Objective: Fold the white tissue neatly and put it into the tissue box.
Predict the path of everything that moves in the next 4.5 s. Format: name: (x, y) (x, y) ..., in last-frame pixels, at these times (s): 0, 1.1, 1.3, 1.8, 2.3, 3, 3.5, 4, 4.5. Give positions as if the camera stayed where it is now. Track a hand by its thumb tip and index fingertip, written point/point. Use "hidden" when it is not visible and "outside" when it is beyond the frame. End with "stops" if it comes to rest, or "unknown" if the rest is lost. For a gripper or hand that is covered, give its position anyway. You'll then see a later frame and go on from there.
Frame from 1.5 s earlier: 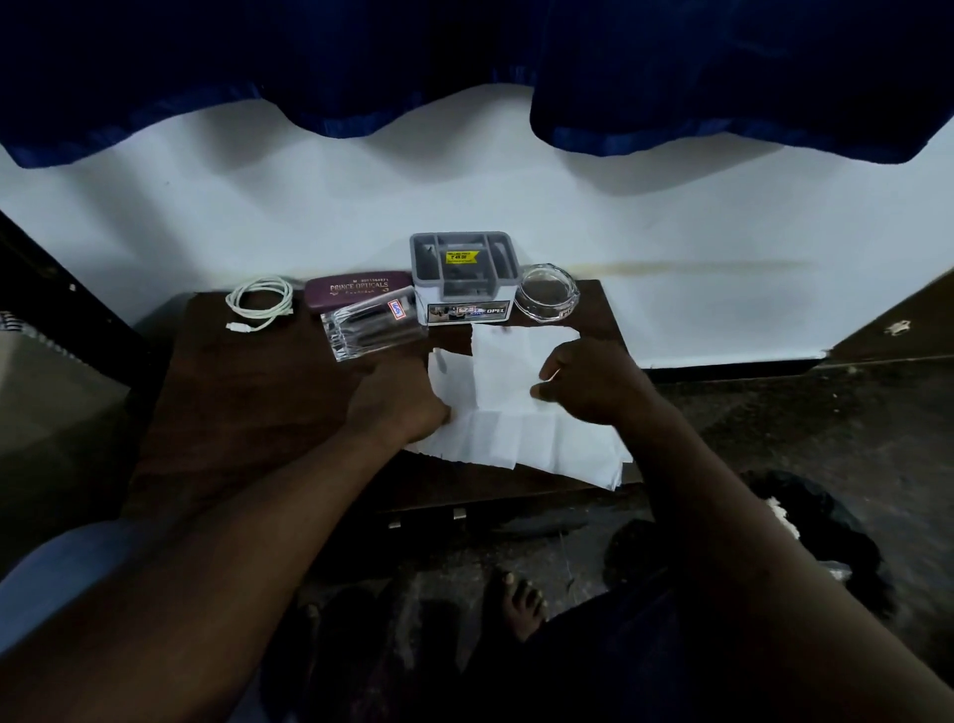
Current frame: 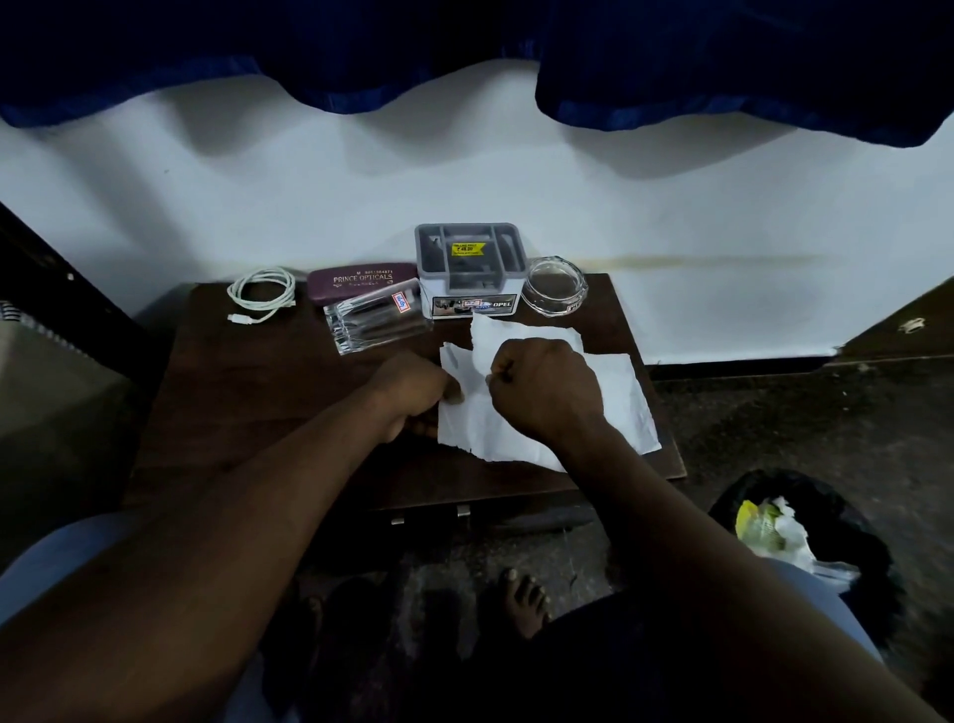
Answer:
stack of white tissues: (540, 410) (537, 403) (544, 401) (551, 397) (567, 413) (568, 409) (567, 416) (570, 419) (545, 406)
left hand: (457, 399)/(462, 386) (470, 381)/(469, 374) (488, 374)/(483, 372) (522, 357)/(523, 351) (532, 394)/(532, 385) (530, 389)/(529, 371) (532, 393)/(519, 399) (537, 398)/(518, 392) (532, 393)/(530, 391)
right hand: (497, 375)/(498, 373) (595, 371)/(612, 386) (600, 397)/(630, 407) (601, 386)/(624, 404) (639, 354)/(636, 392) (627, 389)/(638, 405) (600, 405)/(623, 394) (590, 404)/(612, 395) (569, 407)/(587, 390)

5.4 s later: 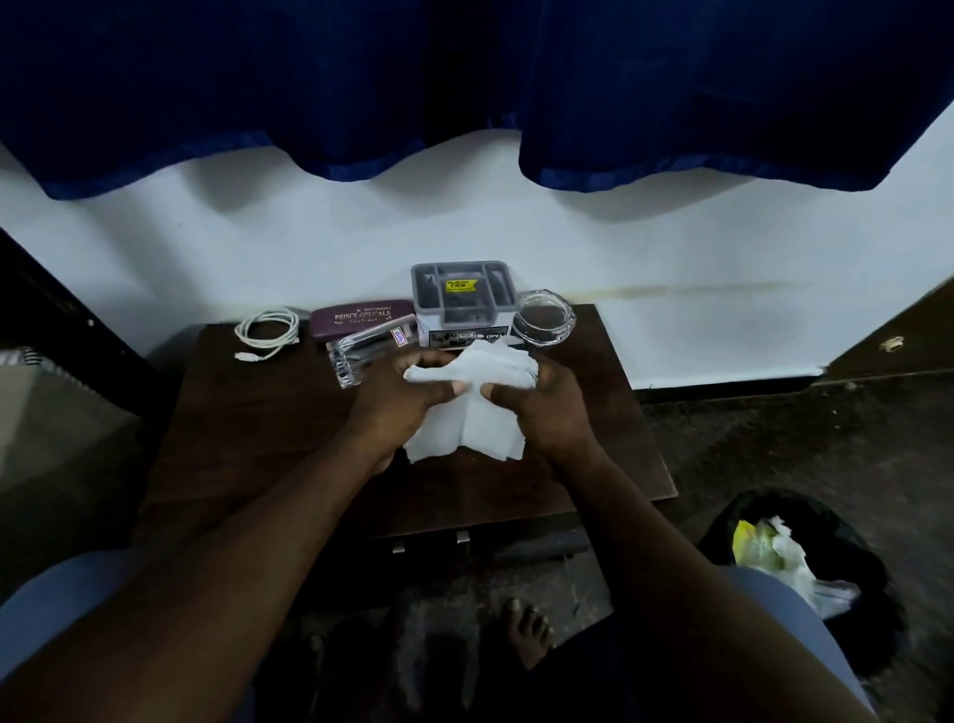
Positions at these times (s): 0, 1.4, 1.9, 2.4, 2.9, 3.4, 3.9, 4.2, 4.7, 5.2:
stack of white tissues: (473, 398) (465, 400) (448, 355) (449, 350) (450, 345) (446, 353) (448, 366) (451, 366) (454, 376) (454, 355)
left hand: (464, 385)/(455, 368) (438, 361)/(460, 368) (428, 356)/(421, 333) (433, 363)/(422, 338) (429, 351)/(420, 323) (428, 349)/(420, 334) (435, 361)/(421, 346) (441, 363)/(426, 345) (439, 389)/(422, 375) (434, 351)/(425, 357)
right hand: (486, 392)/(492, 364) (488, 369)/(477, 364) (471, 354)/(476, 336) (465, 370)/(474, 340) (471, 362)/(477, 337) (468, 365)/(471, 344) (463, 367)/(473, 345) (462, 369)/(475, 345) (462, 381)/(478, 358) (463, 365)/(473, 350)

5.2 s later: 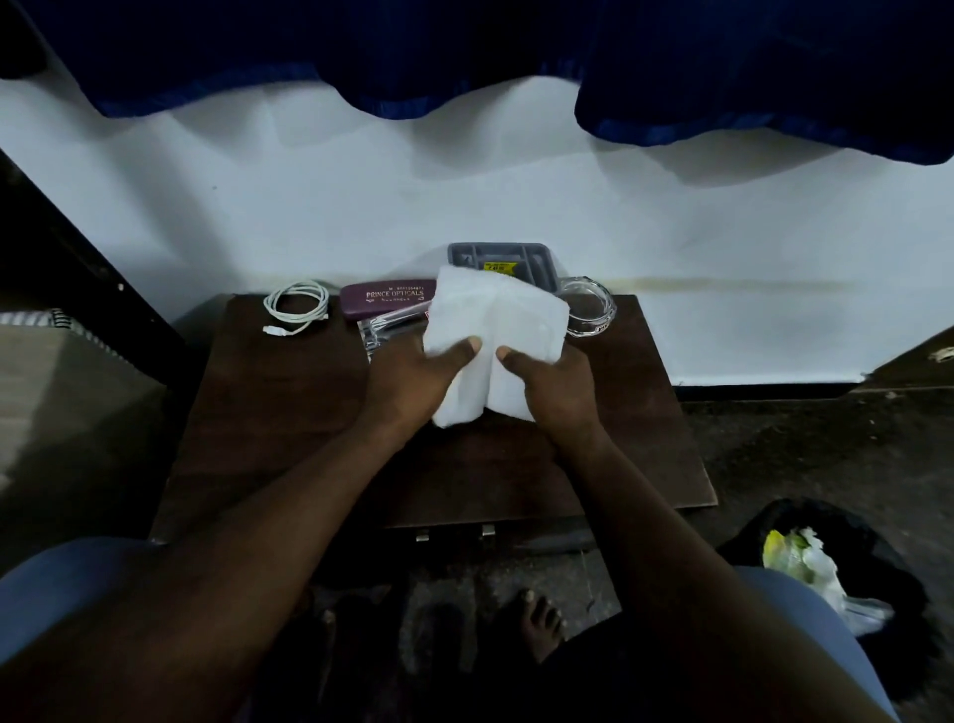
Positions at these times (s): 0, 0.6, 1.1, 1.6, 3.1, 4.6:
stack of white tissues: (492, 343) (510, 348) (483, 356) (480, 378) (483, 369) (464, 387)
left hand: (473, 338)/(462, 343) (466, 331)/(480, 330) (461, 338)/(459, 323) (469, 345)/(459, 328) (468, 345)/(461, 335) (430, 272)/(468, 309)
right hand: (501, 354)/(511, 338) (520, 357)/(518, 352) (552, 335)/(526, 331) (503, 356)/(505, 338) (496, 365)/(510, 348) (473, 362)/(466, 348)

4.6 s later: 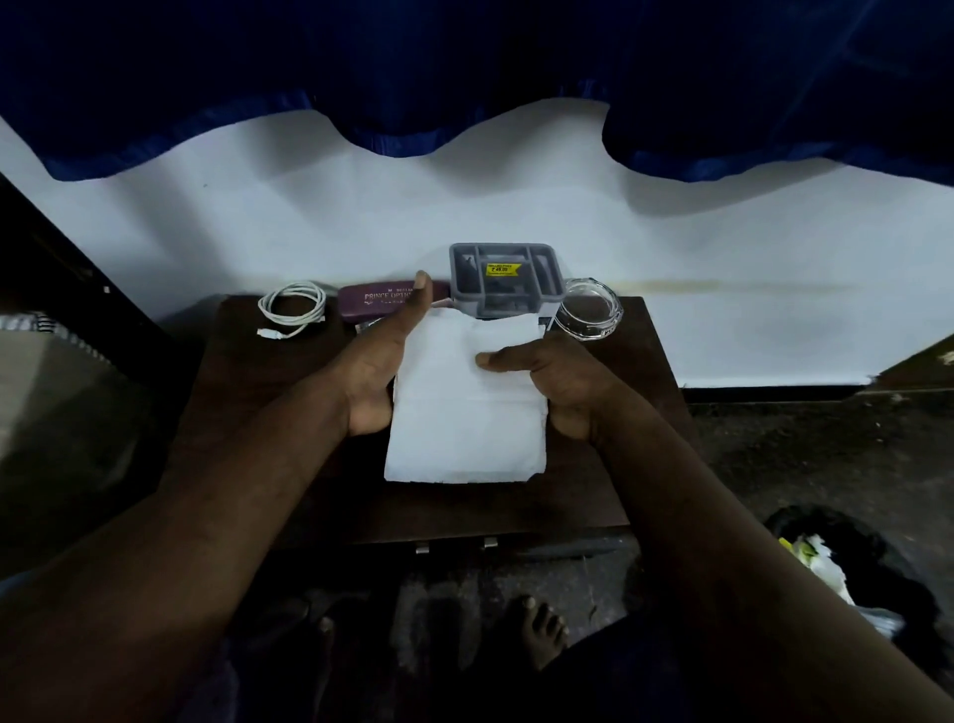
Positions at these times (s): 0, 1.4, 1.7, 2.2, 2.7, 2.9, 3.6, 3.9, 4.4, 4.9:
stack of white tissues: (467, 395) (455, 333) (451, 355) (470, 325) (481, 292) (477, 293) (492, 286) (478, 240) (508, 198) (517, 205)
left hand: (432, 276)/(471, 313) (396, 256)/(440, 295) (435, 326)/(435, 286) (419, 244)/(436, 275) (462, 268)/(473, 281) (449, 258)/(466, 261) (474, 298)/(481, 288) (453, 249)/(456, 242) (486, 220)/(480, 222) (489, 225)/(474, 203)
right hand: (476, 370)/(468, 354) (524, 329)/(498, 311) (522, 308)/(501, 313) (477, 314)/(486, 321) (490, 281)/(498, 282) (479, 288)/(486, 281) (484, 276)/(500, 272) (501, 280)/(507, 259) (519, 223)/(539, 231) (517, 237)/(537, 235)

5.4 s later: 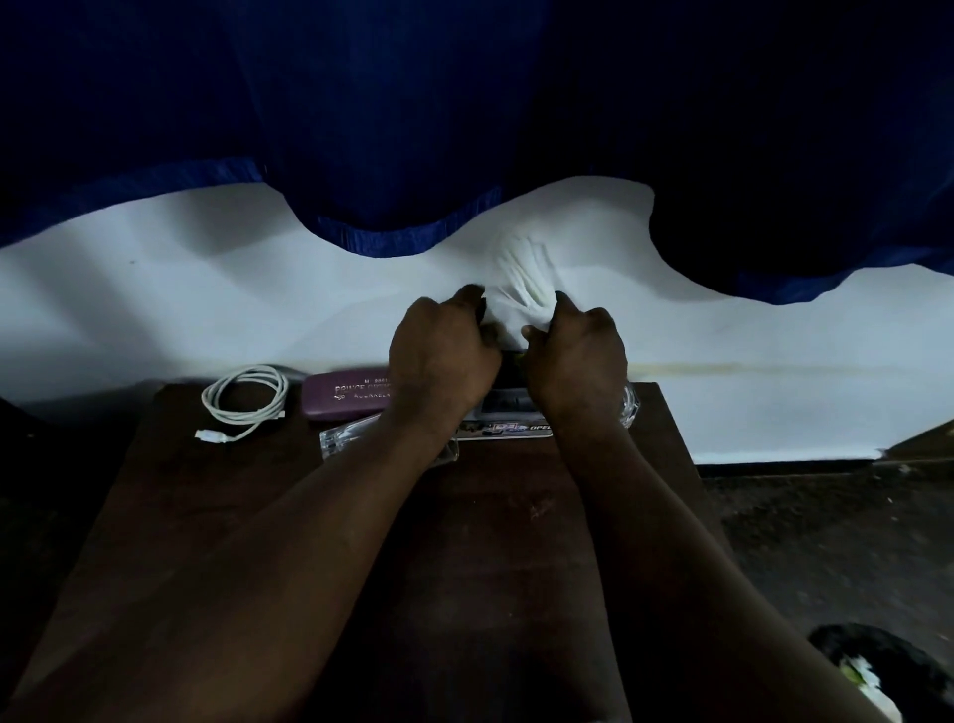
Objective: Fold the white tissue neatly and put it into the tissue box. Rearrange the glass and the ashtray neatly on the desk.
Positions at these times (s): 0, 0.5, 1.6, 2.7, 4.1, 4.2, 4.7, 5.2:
stack of white tissues: (519, 292) (519, 296) (511, 308) (507, 313) (514, 321) stops
clear drinking glass: (385, 443) (385, 443) (385, 443) (385, 443) (459, 569) (517, 558) (605, 530) (565, 506)
round glass ashtray: (630, 404) (630, 404) (630, 404) (630, 404) (630, 404) (630, 404) (630, 404) (611, 408)
left hand: (492, 320)/(479, 288) (481, 322)/(468, 323) (491, 319)/(464, 344) (490, 321)/(459, 345) (498, 501)/(462, 481) (538, 494)/(494, 463) (598, 517)/(541, 452) (555, 524)/(523, 431)
right hand: (531, 327)/(547, 313) (540, 332)/(551, 320) (531, 320)/(545, 322) (528, 322)/(547, 320) (495, 559)/(509, 490) (493, 581)/(499, 499) (550, 543)/(552, 500) (580, 434)/(628, 384)

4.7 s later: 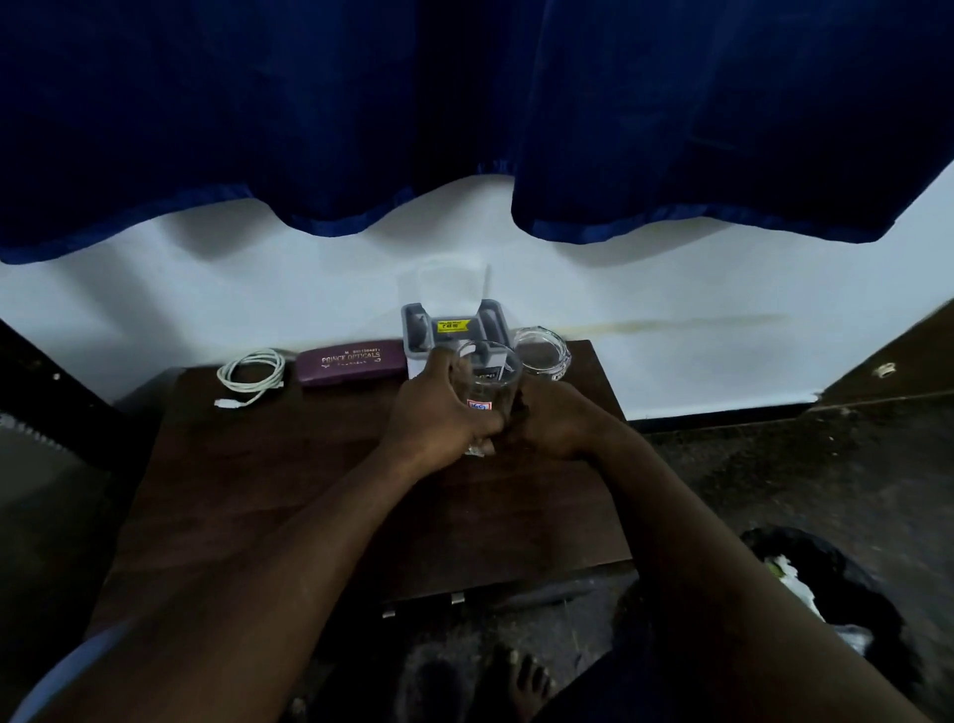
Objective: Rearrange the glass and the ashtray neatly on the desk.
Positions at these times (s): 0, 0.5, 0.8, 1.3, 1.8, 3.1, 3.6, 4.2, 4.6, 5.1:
clear drinking glass: (483, 394) (471, 402) (473, 400) (471, 398) (472, 398) (476, 399) (521, 328) (583, 298) (549, 315) (545, 319)
round glass ashtray: (540, 353) (535, 352) (531, 350) (559, 350) (542, 355) (534, 351) stops
left hand: (511, 417)/(472, 380) (492, 437)/(464, 372) (491, 434)/(464, 377) (495, 433)/(467, 365) (494, 432)/(463, 371) (498, 421)/(470, 369) (549, 365)/(508, 314) (507, 355)/(505, 325) (487, 349)/(493, 326) (482, 347)/(486, 328)
right hand: (488, 450)/(489, 421) (519, 379)/(557, 338) (510, 365)/(546, 328) (581, 339)/(535, 346) (579, 345)/(558, 357) (571, 338)/(583, 349) (560, 317)/(516, 352) (561, 295)/(599, 294) (525, 326)/(572, 295) (523, 340)/(570, 297)

